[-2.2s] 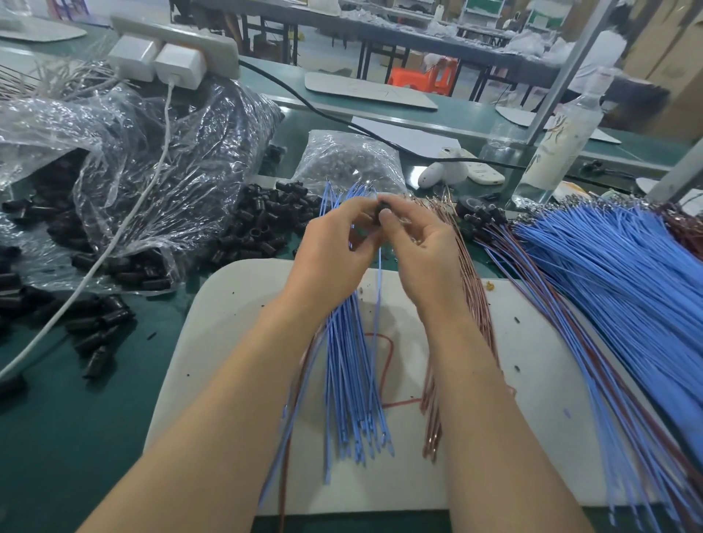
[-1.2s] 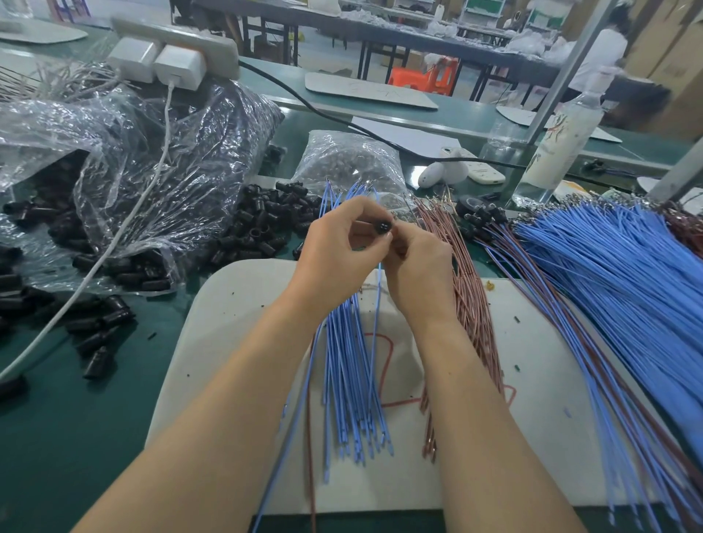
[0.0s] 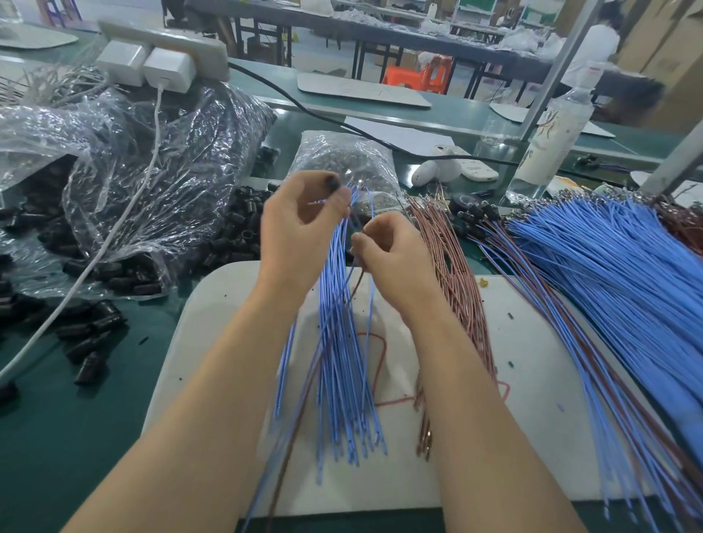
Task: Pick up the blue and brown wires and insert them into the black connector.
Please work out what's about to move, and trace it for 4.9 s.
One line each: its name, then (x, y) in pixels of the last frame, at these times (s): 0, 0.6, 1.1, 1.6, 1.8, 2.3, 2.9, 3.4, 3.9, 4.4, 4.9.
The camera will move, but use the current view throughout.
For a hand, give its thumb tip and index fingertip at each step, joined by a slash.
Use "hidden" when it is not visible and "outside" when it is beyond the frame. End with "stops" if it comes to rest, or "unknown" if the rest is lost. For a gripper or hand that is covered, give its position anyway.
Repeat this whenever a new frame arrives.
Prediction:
black connector with blue and brown wires: (332, 184) (331, 212) (356, 218) (357, 219) (357, 226) (350, 219) (358, 224) (359, 229) (365, 234) (359, 221) (331, 216)
left hand: (346, 191)/(341, 182) (338, 209)/(338, 219) (362, 220)/(358, 223) (363, 222)/(358, 226) (363, 229)/(358, 233) (357, 221)/(353, 226) (363, 232)/(359, 221) (360, 241)/(366, 228) (365, 245)/(371, 231) (363, 232)/(364, 219) (335, 221)/(336, 213)
right hand: (355, 235)/(361, 235) (340, 244)/(334, 259) (353, 233)/(350, 239) (350, 245)/(345, 247) (350, 250)/(343, 250) (347, 234)/(346, 241) (353, 242)/(351, 245) (364, 245)/(357, 241) (367, 248)/(358, 247) (354, 252)/(348, 249) (422, 242)/(407, 232)

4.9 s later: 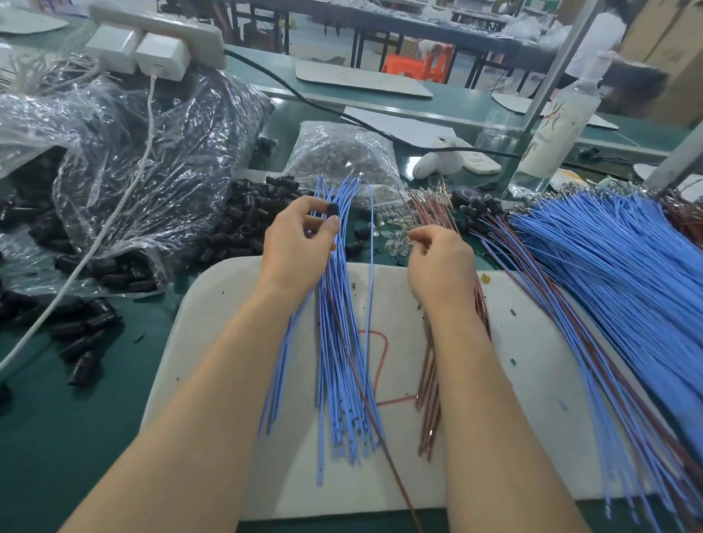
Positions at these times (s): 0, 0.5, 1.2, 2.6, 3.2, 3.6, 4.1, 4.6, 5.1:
black connector with blue and brown wires: (332, 211) (350, 224) (358, 224) (360, 236) (352, 236) (352, 228) (357, 234) (357, 232) (351, 228)
left hand: (335, 216)/(337, 207) (350, 231)/(358, 218) (358, 232)/(366, 220) (358, 232)/(359, 240) (363, 239)/(362, 232) (352, 235)/(355, 224) (354, 243)/(367, 231) (356, 238)/(369, 230) (347, 236)/(360, 224)
right hand: (424, 238)/(409, 227) (410, 247)/(407, 221) (402, 247)/(406, 237) (368, 219)/(373, 215) (358, 216)/(365, 226) (402, 242)/(395, 229) (393, 247)/(392, 239) (397, 245)/(400, 243) (372, 225)/(367, 213)

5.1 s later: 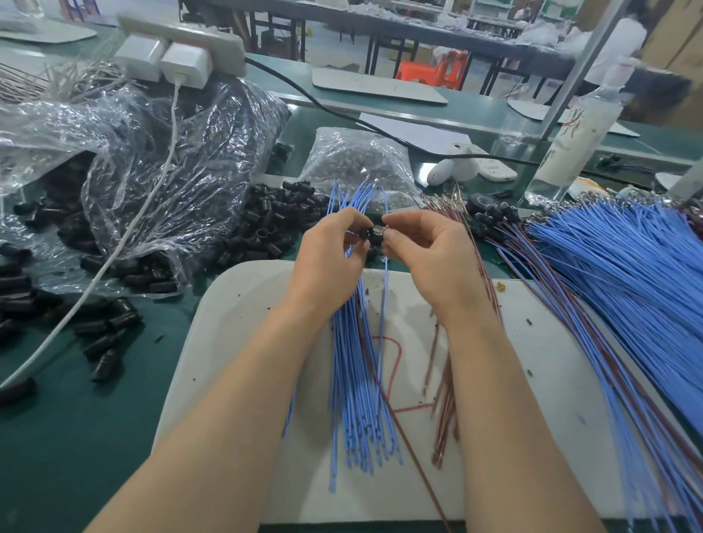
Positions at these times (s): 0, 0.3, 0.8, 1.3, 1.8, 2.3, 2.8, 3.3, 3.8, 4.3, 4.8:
black connector with blue and brown wires: (366, 234) (368, 236) (377, 244) (375, 246) (259, 195) (342, 221) (350, 223) (354, 231) (362, 237) (354, 239) (357, 234)
small silver metal insert: (379, 231) (380, 234) (391, 241) (394, 243) hidden hidden hidden hidden hidden (368, 237) (368, 230)
left hand: (362, 242)/(375, 230) (360, 241)/(376, 227) (381, 242)/(384, 231) (375, 244)/(380, 232) (260, 197)/(282, 193) (345, 229)/(348, 218) (343, 235)/(349, 227) (348, 239)/(361, 228) (349, 245)/(351, 238) (347, 247)/(344, 245) (352, 237)/(351, 240)
right hand: (387, 231)/(382, 220) (388, 231)/(381, 226) (398, 238)/(391, 231) (405, 239)/(399, 233) (436, 251)/(422, 241) (423, 244)/(414, 223) (413, 242)/(408, 219) (383, 222)/(377, 218) (358, 242)/(364, 237) (378, 236)/(365, 224) (379, 229)/(371, 220)

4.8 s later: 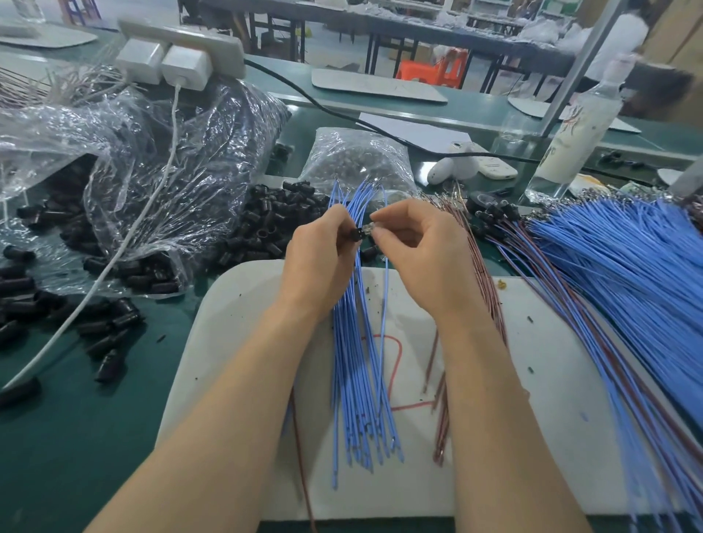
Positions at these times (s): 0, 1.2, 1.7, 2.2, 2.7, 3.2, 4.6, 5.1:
black connector with blue and brown wires: (357, 234) (365, 244) (359, 234) (350, 228) (355, 234) (359, 236) (369, 242) outside
small silver metal insert: (368, 230) (376, 242) (384, 225) (377, 219) (371, 228) (369, 233) hidden hidden
left hand: (353, 237)/(351, 239) (364, 249)/(368, 245) (359, 239)/(364, 230) (348, 238)/(355, 225) (358, 245)/(364, 231) (357, 243)/(368, 233) (375, 247)/(371, 244) outside
right hand: (379, 229)/(371, 219) (383, 240)/(377, 234) (392, 220)/(388, 214) (380, 223)/(377, 213) (379, 225)/(375, 216) (379, 232)/(370, 228) (378, 230)/(374, 234) (433, 180)/(390, 207)

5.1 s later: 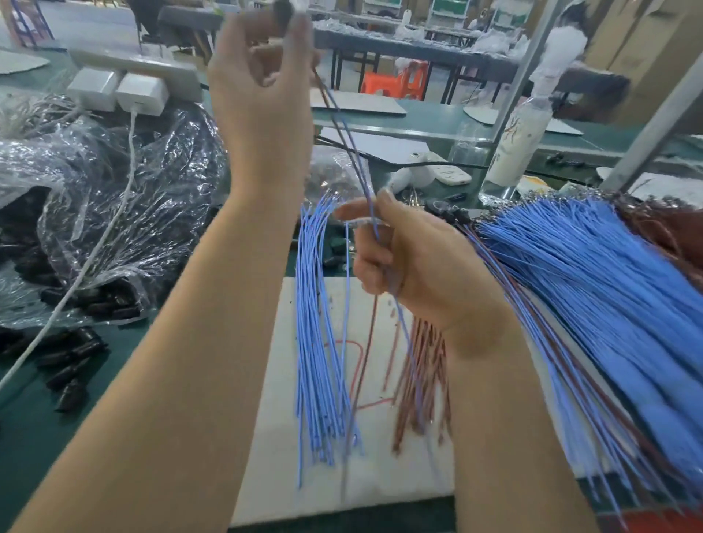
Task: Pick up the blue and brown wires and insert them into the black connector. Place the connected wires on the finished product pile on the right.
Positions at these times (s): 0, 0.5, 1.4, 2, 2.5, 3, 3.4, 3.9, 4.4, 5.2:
black connector with blue and brown wires: (282, 15) (509, 280) hidden hidden hidden hidden hidden hidden hidden hidden
black connector: hidden hidden hidden (272, 222) (228, 208) (291, 210) (312, 238) (328, 245) (346, 256) (309, 245)
blue wire: hidden hidden hidden hidden hidden (336, 307) (341, 314) (452, 229) (464, 233) (431, 201)
left hand: (306, 20)/(300, 27) (505, 262)/(508, 267) (186, 190)/(189, 178) (281, 219)/(286, 245) (220, 197)/(226, 207) (304, 219)/(298, 211) (318, 245)/(315, 236) (329, 241)/(326, 239) (351, 265)/(347, 258) (313, 248)/(309, 238)
right hand: (374, 195)/(337, 221) (530, 299)/(533, 302) (275, 248)/(268, 232) (277, 239)/(271, 209) (278, 271)/(281, 258) (339, 258)/(334, 271) (362, 240)/(358, 232) (432, 232)/(438, 226) (439, 232)/(457, 227) (369, 212)/(364, 216)

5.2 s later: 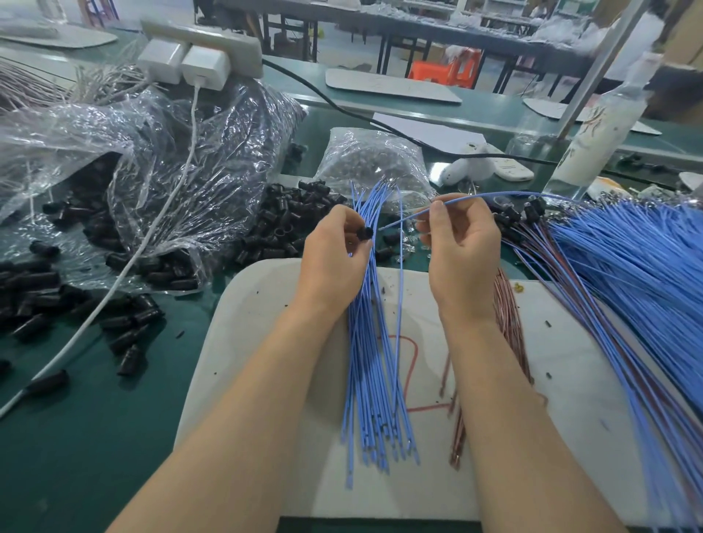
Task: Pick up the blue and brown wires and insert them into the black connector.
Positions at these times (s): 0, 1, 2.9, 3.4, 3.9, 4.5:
black connector: (365, 233) (381, 235) (367, 209) (367, 205) (370, 208) (353, 210)
blue wire: (511, 193) (514, 207) (342, 369) (351, 381) stops
left hand: (368, 237)/(365, 225) (380, 240)/(386, 230) (372, 214)/(370, 216) (371, 213)/(372, 217) (371, 215)/(368, 219) (353, 208)/(355, 211)
right hand: (436, 202)/(431, 205) (431, 204)/(426, 205) (374, 237)/(373, 250) (366, 246)/(365, 252) (370, 235)/(366, 246) (349, 257)/(353, 269)

